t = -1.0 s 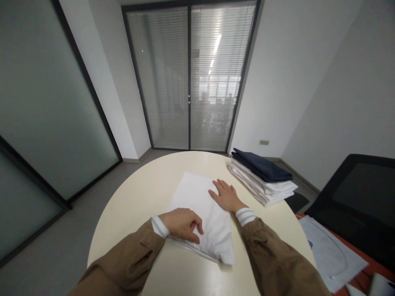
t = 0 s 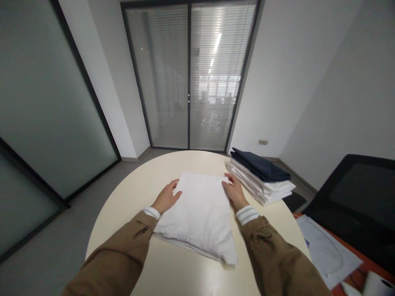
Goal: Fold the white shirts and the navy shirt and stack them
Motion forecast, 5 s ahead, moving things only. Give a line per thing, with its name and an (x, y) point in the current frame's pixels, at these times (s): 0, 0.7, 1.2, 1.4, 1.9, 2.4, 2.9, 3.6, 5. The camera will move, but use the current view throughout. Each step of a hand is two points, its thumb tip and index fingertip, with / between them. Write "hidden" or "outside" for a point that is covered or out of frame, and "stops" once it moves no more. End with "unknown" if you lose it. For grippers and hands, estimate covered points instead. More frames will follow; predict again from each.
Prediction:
white shirt: (199, 214) (207, 214) (199, 212) (200, 210) (202, 210) (200, 204) (199, 205) (196, 207) (202, 201)
left hand: (182, 193)/(180, 181) (187, 200)/(187, 184) (181, 198)/(184, 185) (179, 203)/(185, 191) (179, 193)/(177, 194) (178, 186)/(176, 184) (176, 185)/(177, 181) (202, 216)/(198, 197) (187, 192)/(180, 182)
right hand: (222, 182)/(224, 174) (229, 176)/(233, 168) (218, 202)/(211, 189) (220, 202)/(213, 192) (220, 193)/(220, 190) (221, 188)/(223, 187) (217, 191)/(216, 180) (200, 201)/(196, 190) (217, 187)/(218, 179)

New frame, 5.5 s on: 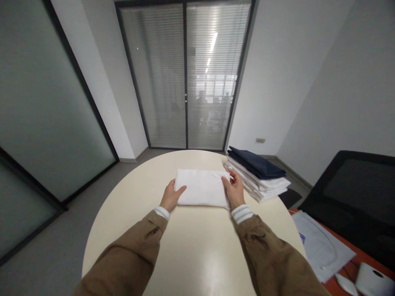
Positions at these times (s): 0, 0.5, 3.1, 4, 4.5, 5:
white shirt: (202, 187) (201, 189) hidden (257, 162) stops
left hand: (186, 185)/(180, 179) (179, 181)/(177, 181) (183, 192)/(184, 187) (189, 197)/(189, 186) unknown
right hand: (223, 177)/(228, 169) (215, 191)/(212, 184) unknown

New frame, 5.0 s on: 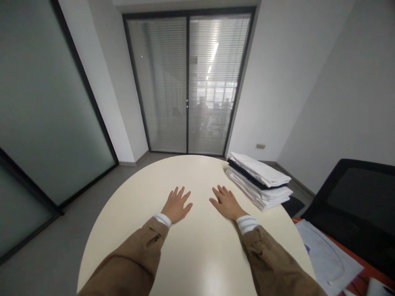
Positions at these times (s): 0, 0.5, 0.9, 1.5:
white shirt: (260, 169) (260, 169) (260, 169) (243, 155)

